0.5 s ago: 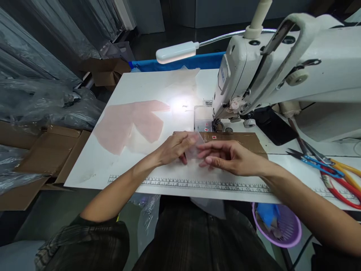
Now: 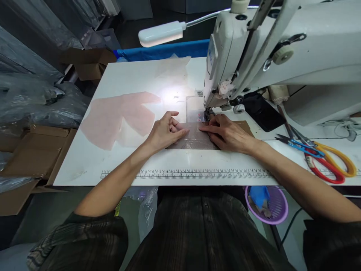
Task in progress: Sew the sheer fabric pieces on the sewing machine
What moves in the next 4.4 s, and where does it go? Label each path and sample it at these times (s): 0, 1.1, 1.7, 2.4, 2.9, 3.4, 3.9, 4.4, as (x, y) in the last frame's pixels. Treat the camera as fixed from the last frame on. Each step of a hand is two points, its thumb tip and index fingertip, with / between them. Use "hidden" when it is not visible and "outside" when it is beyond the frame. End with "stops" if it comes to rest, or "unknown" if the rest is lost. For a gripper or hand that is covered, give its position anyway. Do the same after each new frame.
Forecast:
left hand: (188, 132)/(181, 115) (184, 130)/(178, 116) (184, 130)/(178, 117) (201, 125)/(199, 125) (201, 129)/(201, 122) (202, 128)/(204, 120) (201, 129)/(206, 118) (200, 130)/(206, 119)
right hand: (210, 135)/(198, 131) (213, 135)/(202, 132) (216, 139)/(203, 138) (216, 140)/(204, 140) (216, 140)/(204, 139) (215, 138)/(204, 135) (215, 137)/(203, 131) (214, 138)/(201, 132)

